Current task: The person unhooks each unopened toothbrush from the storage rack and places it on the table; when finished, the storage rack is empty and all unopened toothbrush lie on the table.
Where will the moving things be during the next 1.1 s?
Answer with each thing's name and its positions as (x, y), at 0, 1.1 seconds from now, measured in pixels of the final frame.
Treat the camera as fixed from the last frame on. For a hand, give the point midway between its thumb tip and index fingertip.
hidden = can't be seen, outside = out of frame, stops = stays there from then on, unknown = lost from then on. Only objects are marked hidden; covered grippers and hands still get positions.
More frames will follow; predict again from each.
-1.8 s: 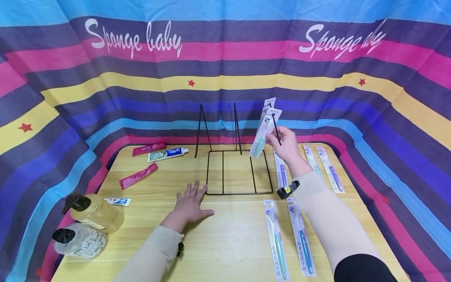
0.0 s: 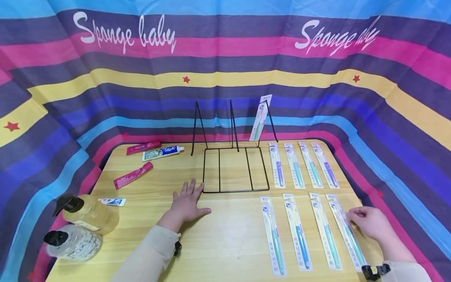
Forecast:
right hand: (351, 214) (265, 117)

